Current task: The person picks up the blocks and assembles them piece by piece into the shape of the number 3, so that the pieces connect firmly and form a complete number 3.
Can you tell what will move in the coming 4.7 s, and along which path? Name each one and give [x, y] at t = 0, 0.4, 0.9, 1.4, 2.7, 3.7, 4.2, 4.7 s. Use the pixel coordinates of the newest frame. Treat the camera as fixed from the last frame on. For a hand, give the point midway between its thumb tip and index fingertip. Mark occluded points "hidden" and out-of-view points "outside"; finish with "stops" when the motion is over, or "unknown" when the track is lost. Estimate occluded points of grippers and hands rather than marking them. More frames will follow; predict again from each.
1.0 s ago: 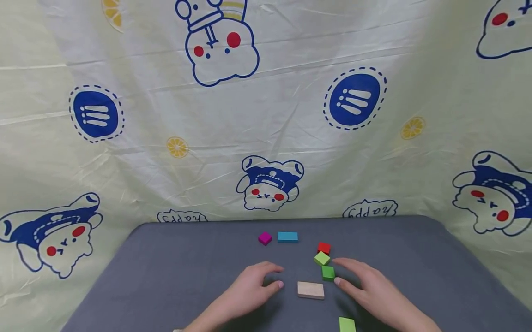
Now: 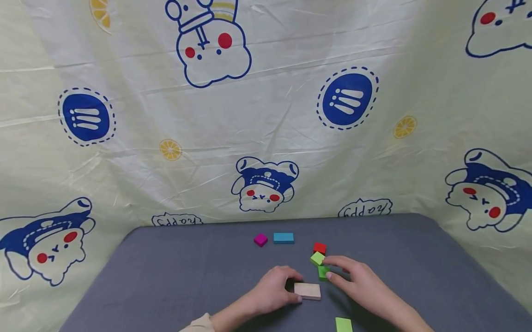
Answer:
natural wood rectangular block: [308, 290] [307, 291] [303, 290] [290, 286] [266, 288] stops
green square block: [323, 272] [323, 272] [323, 272] [323, 272] [323, 272] [323, 273] [318, 274] [304, 279]
left hand: [311, 288] [311, 290] [308, 288] [295, 286] [271, 287] stops
right hand: [330, 266] [331, 267] [332, 267] [331, 267] [333, 269] [332, 273] [326, 273] [314, 278]

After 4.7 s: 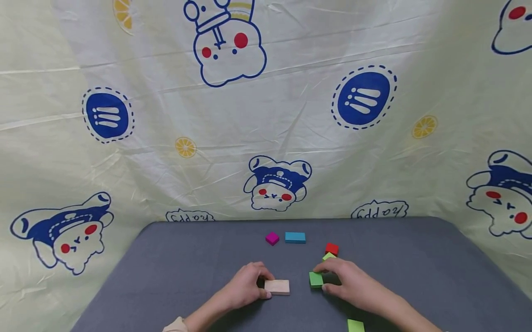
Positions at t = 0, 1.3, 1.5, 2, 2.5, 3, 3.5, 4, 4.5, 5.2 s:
green square block: [316, 279] [296, 287] stops
right hand: [325, 279] [305, 286] [304, 286] [304, 287] [308, 280] [328, 289] [345, 312] [361, 322] stops

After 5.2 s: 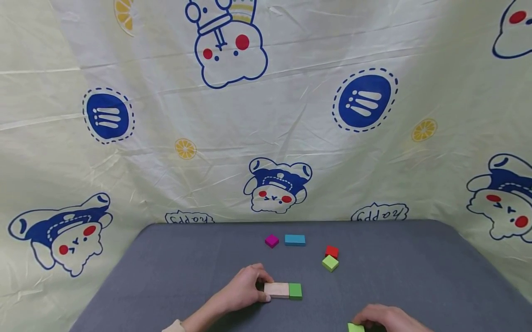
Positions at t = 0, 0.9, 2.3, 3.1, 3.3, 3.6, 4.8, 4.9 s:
lime green square block: [356, 328] [323, 313] [302, 309] [297, 305] stops
right hand: [364, 327] [331, 313] [313, 310] [310, 306] [309, 306] [308, 305] [339, 275] [340, 272]

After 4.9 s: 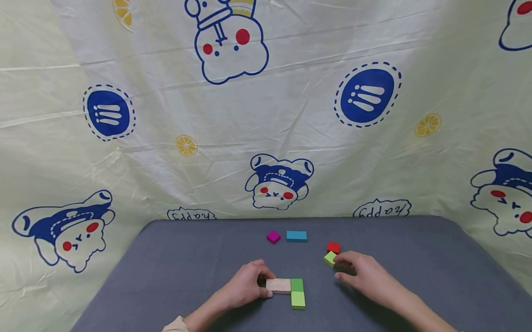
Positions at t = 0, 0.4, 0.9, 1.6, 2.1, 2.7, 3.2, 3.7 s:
lime green square block: [331, 258] [331, 258] [331, 258] [322, 260] [307, 264] [298, 270] stops
right hand: [342, 268] [344, 263] [342, 262] [332, 263] [318, 264] [308, 270] stops

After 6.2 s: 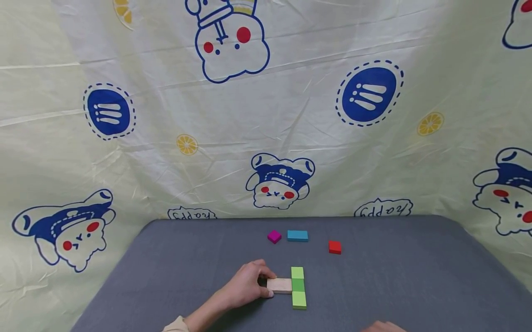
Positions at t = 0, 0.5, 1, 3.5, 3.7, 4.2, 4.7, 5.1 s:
green square block: hidden hidden [331, 331] [299, 315] stops

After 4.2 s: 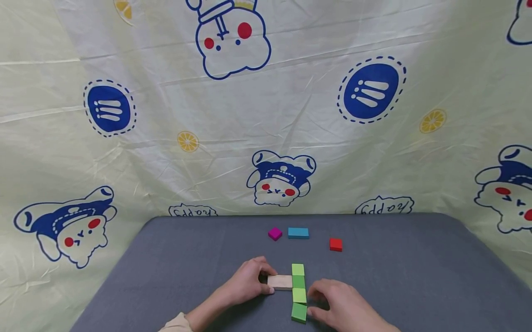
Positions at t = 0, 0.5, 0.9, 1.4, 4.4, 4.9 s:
right hand: [315, 303] [306, 285] stops

